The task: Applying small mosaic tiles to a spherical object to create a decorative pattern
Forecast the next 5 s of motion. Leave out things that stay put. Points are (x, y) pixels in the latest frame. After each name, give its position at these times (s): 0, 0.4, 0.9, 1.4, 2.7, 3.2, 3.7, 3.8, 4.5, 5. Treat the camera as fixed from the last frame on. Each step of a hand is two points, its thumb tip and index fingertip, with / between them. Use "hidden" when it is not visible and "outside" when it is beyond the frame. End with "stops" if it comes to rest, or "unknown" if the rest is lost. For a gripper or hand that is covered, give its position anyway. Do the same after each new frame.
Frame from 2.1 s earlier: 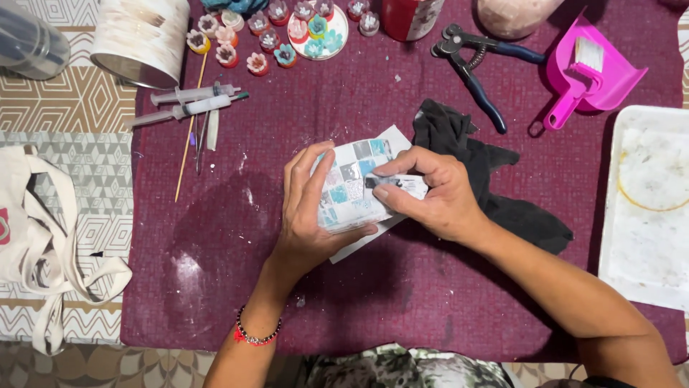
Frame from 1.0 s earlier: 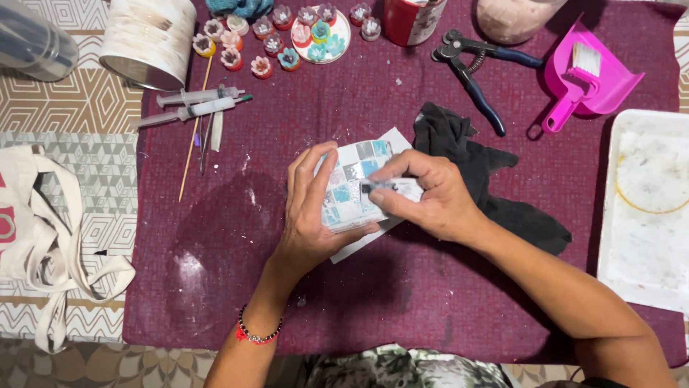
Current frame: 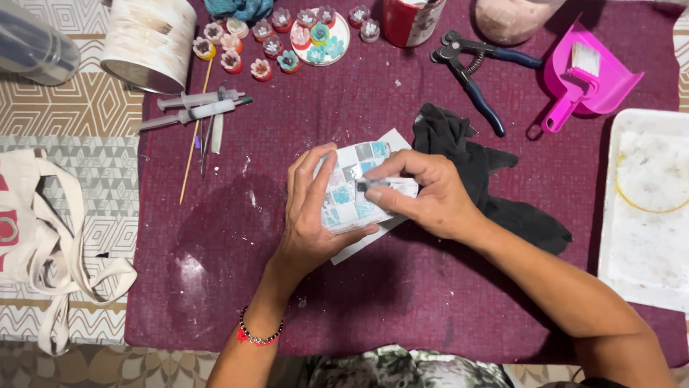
folded piece of sandpaper: (386, 188) (391, 185) (396, 185) (398, 184) (396, 189) (393, 187) (394, 186) (397, 191) (399, 189) (402, 184)
left hand: (381, 227)/(334, 154) (380, 227)/(333, 154) (379, 227)/(333, 155) (381, 226)/(333, 154) (373, 226)/(329, 154) (372, 225)/(329, 153) (369, 228)/(326, 152) (369, 228)/(327, 153) (366, 230)/(323, 151) (363, 231)/(322, 151)
right hand: (370, 195)/(370, 184) (374, 193)/(375, 183) (381, 193)/(383, 178) (382, 190)/(383, 177) (382, 195)/(383, 182) (377, 197)/(380, 184) (381, 191)/(382, 180) (381, 196)/(383, 186) (385, 193)/(389, 183) (386, 186)/(392, 175)

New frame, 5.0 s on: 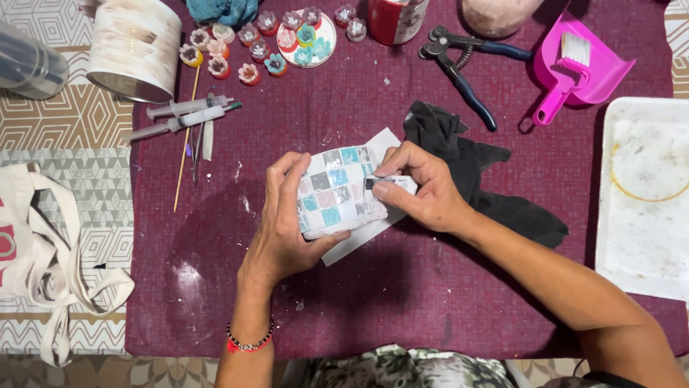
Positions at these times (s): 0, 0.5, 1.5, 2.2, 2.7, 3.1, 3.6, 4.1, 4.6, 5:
folded piece of sandpaper: (390, 185) (385, 191) (383, 191) (382, 165) (380, 175) (379, 159) (378, 163) (376, 160) stops
right hand: (374, 188)/(380, 177) (369, 198)/(373, 186) (371, 196)/(374, 186) (368, 169)/(369, 152) (365, 182)/(367, 169) (365, 162)/(367, 150) (361, 167)/(363, 156) (361, 163)/(363, 151) stops

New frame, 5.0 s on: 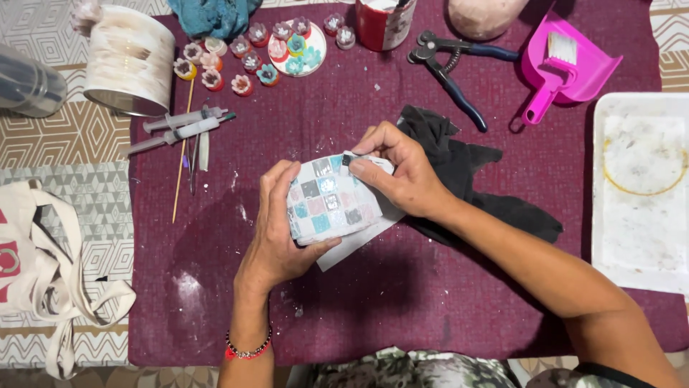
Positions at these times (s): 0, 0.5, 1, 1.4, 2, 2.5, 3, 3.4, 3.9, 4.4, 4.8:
folded piece of sandpaper: (367, 163) (365, 169) (366, 172) (365, 174) (360, 165) (353, 180) (357, 183) (362, 181) stops
right hand: (352, 166)/(354, 152) (348, 176)/(352, 161) (348, 180)/(352, 165) (347, 181)/(351, 167) (340, 168)/(346, 155) (333, 187)/(339, 174) (340, 194)/(344, 178) (345, 193)/(349, 175) (347, 195)/(350, 177) (344, 195)/(349, 178) (348, 190)/(350, 173)

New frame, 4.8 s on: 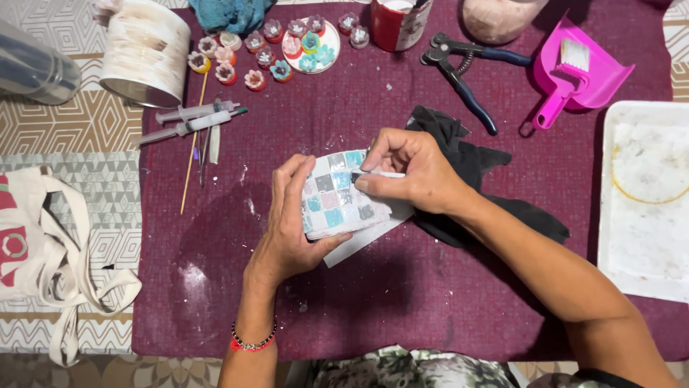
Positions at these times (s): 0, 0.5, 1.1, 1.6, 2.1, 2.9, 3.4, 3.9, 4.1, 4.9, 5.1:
folded piece of sandpaper: (377, 177) (378, 176) (381, 185) (385, 179) (385, 180) (393, 156) (377, 154) (374, 153) (374, 146) (375, 153) (372, 155)
left hand: (353, 237)/(313, 160) (353, 236)/(312, 161) (361, 235)/(341, 173) (360, 232)/(335, 186) (365, 235)/(319, 175) (357, 218)/(300, 143) (368, 243)/(325, 151) (376, 240)/(319, 150) (378, 240)/(324, 153) (378, 237)/(325, 153) (378, 234)/(324, 153)
right hand: (359, 186)/(363, 169) (360, 185)/(364, 168) (367, 178)/(371, 164) (370, 167)/(375, 158) (370, 170)/(372, 160) (389, 164)/(387, 141) (370, 159)/(369, 139) (358, 160)/(360, 142) (360, 149)/(362, 133) (359, 157)/(361, 140) (355, 163)/(357, 145)

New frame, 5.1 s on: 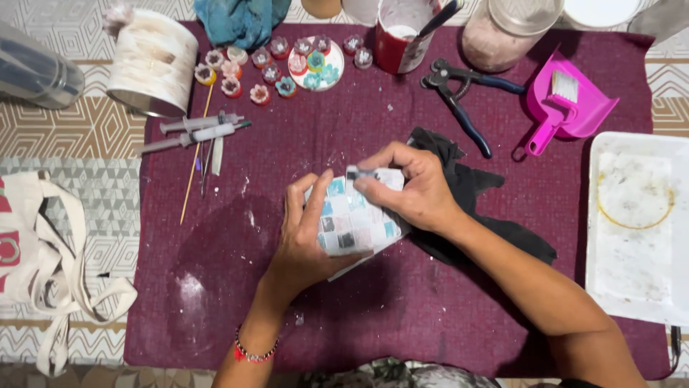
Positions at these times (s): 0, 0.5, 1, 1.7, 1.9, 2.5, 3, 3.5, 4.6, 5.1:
folded piece of sandpaper: (375, 177) (379, 176) (380, 176) (383, 174) (379, 176) (377, 171) (380, 184) (380, 193) (387, 189) (389, 187)
right hand: (358, 184)/(360, 167) (363, 182)/(367, 166) (366, 181)/(369, 165) (368, 178)/(373, 164) (362, 181)/(366, 168) (363, 174)/(366, 161) (362, 192)/(368, 181) (362, 200)/(371, 192) (371, 197)/(377, 187) (372, 194)/(378, 184)

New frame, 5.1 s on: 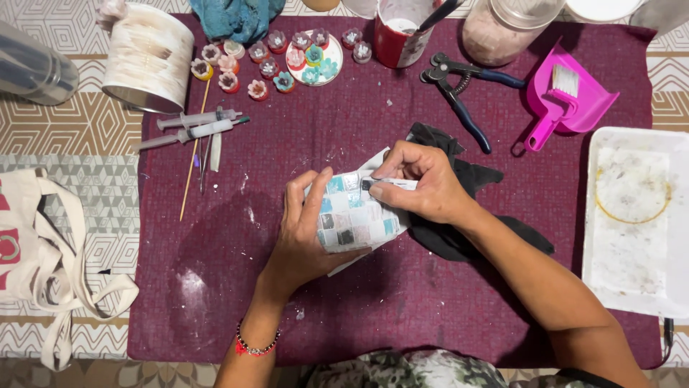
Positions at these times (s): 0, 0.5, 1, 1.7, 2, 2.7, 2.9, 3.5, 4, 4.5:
folded piece of sandpaper: (389, 184) (388, 183) (384, 181) (381, 186) (383, 183) (381, 184) (380, 176) (368, 171) stops
left hand: (375, 248)/(329, 169) (378, 249)/(330, 170) (378, 248)/(330, 170) (379, 248)/(333, 171) (375, 251)/(367, 202) (374, 255)/(339, 187) (371, 247)/(353, 189) (376, 247)/(306, 175) stops
right hand: (372, 191)/(378, 181) (372, 190)/(376, 178) (364, 186)/(369, 172) (363, 192)/(367, 176) (378, 174)/(380, 166) (374, 178)/(377, 167) (368, 177)/(372, 158) (354, 177)/(359, 166) stops

